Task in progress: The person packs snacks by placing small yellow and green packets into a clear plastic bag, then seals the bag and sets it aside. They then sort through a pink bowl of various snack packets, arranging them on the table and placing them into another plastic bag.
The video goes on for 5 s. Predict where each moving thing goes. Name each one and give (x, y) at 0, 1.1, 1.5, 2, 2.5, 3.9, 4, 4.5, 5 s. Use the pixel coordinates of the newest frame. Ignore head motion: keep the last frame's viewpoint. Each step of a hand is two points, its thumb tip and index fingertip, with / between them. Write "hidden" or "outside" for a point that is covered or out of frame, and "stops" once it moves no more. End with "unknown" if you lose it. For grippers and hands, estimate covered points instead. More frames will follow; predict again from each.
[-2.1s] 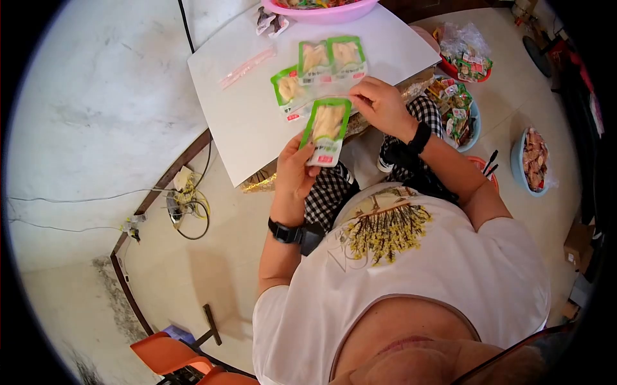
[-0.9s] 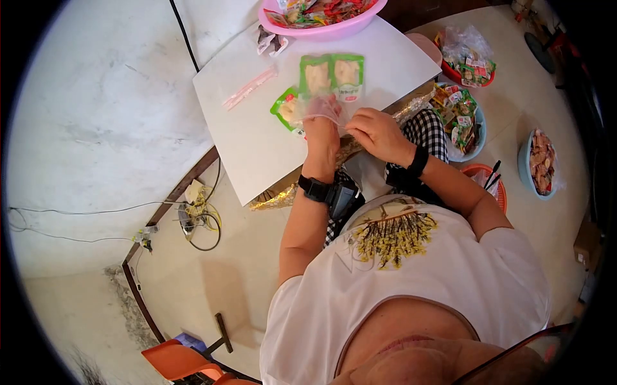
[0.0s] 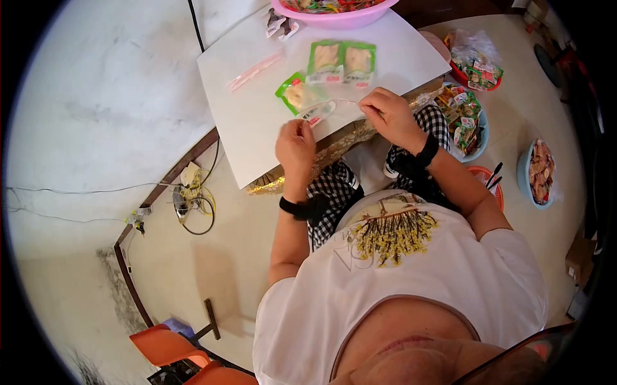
clear zip bag: (335, 80) (350, 76) (351, 76) (349, 75) (348, 74) (327, 54) (322, 62) (310, 87) (308, 78)
green and white snack packet: (326, 62) (326, 62) (326, 62) (326, 62) (326, 62) (323, 76) (320, 90) (308, 115) (307, 106)
green and white snack packet: (304, 98) (320, 153) (352, 102) (358, 65) (359, 59) (347, 60) (342, 66) (329, 89) (329, 80)
green and white snack packet: (360, 64) (360, 64) (360, 64) hidden hidden (360, 70) (357, 78) (348, 105) (345, 94)
left hand: (310, 124)/(303, 120) (301, 161)/(303, 156) (339, 117)/(342, 110) (347, 90)/(343, 78) (355, 97)/(354, 83) (269, 72)/(267, 67) (261, 74)/(258, 69) (242, 88)/(239, 86) (244, 81)/(238, 78)
right hand: (366, 108)/(364, 105) (373, 102)/(375, 99) (369, 112)/(367, 106) (366, 118)/(366, 114) (371, 119)/(369, 113) (365, 22)/(369, 17) (358, 22)/(362, 16) (352, 39)/(363, 31) (345, 32)/(348, 25)

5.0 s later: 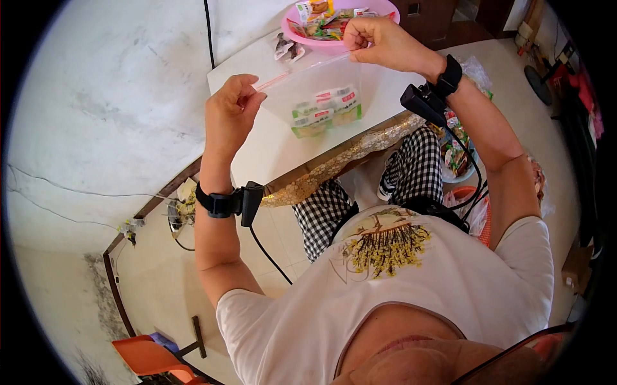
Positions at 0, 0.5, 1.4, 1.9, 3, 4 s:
clear zip bag: (317, 96) (318, 94) (319, 101) (319, 100) (302, 106) hidden
green and white snack packet: (312, 123) (312, 121) (305, 128) (310, 129) (295, 131) hidden
green and white snack packet: (334, 100) (333, 97) (328, 106) (328, 106) (313, 107) hidden
green and white snack packet: (347, 114) (347, 109) (344, 118) (345, 112) (331, 121) hidden
green and white snack packet: (305, 109) (305, 105) hidden hidden (287, 113) hidden
left hand: (260, 94)/(255, 91) (258, 85)/(261, 86) (321, 70)/(315, 65) (273, 98)/(274, 90) (240, 88)/(241, 92) unknown
right hand: (351, 57)/(353, 51) (349, 45)/(349, 52) (333, 60)/(331, 63) (336, 57)/(333, 63) (293, 71)/(288, 55) unknown

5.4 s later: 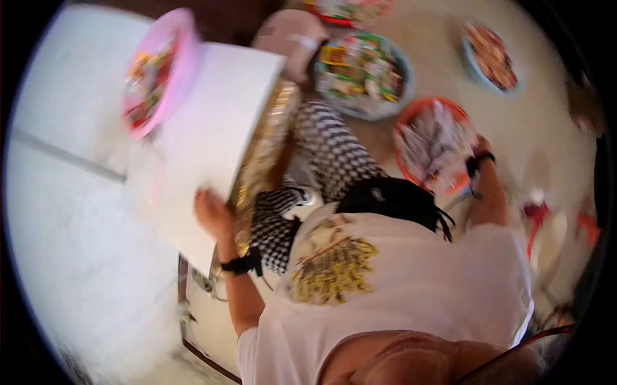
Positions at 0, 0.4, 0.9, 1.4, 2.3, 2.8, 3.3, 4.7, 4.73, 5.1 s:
yellow snack packet: (141, 67) (141, 67) (141, 67) (138, 76) (146, 63) (136, 132) (177, 184) (174, 189) stops
red snack packet: hidden hidden hidden hidden hidden hidden hidden (175, 41) (174, 39) (154, 56)
left hand: (214, 199)/(207, 192) (201, 200)/(186, 192) (180, 203)/(167, 209) (178, 203)/(165, 208) unknown
right hand: (472, 139)/(475, 136) (472, 89)/(475, 86) (172, 15)/(171, 10) (116, 85)/(117, 80) (133, 73)/(134, 68) (116, 144)/(122, 140) (167, 186)/(165, 176) (155, 44)/(154, 43) (154, 42)/(152, 41) (168, 35)/(168, 30)

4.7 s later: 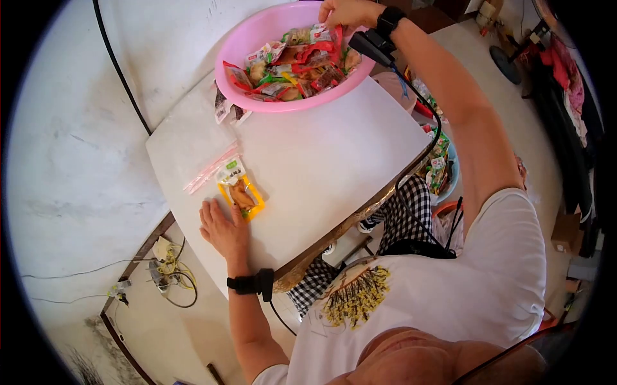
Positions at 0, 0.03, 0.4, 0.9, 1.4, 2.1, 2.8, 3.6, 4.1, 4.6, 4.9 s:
yellow snack packet: (239, 189) (239, 189) (239, 189) (239, 189) (239, 189) (239, 189) (239, 189) (240, 186) (240, 108) (245, 85) (245, 85)
green-edged snack pouch: (258, 67) (258, 67) (258, 67) (258, 67) (258, 67) (255, 62) (291, 180) (292, 211) (292, 211) (289, 208) (271, 222)
red snack packet: (335, 40) (335, 37) (300, 34) (300, 34) (300, 34) hidden hidden hidden hidden hidden hidden
left hand: (233, 207)/(213, 201) (233, 207)/(213, 201) (234, 208)/(212, 201) (234, 208)/(211, 202) (234, 207)/(212, 202) (234, 208)/(213, 202) (234, 206)/(214, 203) (228, 205)/(214, 201) (230, 205)/(216, 201) (231, 205)/(217, 201) (239, 209)/(225, 196)
right hand: (322, 26)/(318, 23) (321, 23)/(317, 20) (326, 27)/(324, 21) (361, 51)/(351, 41) (350, 45)/(349, 43) (265, 66)/(268, 66) (292, 162)/(286, 159) (246, 192)/(237, 171) (242, 118)/(235, 108) (316, 217)/(298, 194) (291, 206)/(274, 208)

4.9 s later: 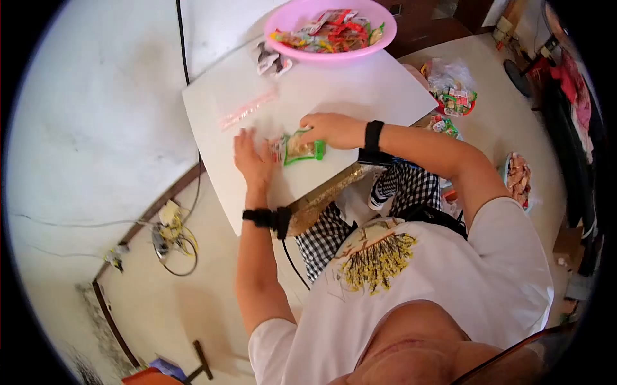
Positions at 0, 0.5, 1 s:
green-edged snack pouch: (297, 148) (279, 137) (287, 133)
left hand: (266, 143)/(255, 130) (291, 148)/(274, 138) (291, 146)/(274, 129)
right hand: (316, 139)/(301, 139) (349, 76)/(341, 67) (368, 72)/(366, 67)

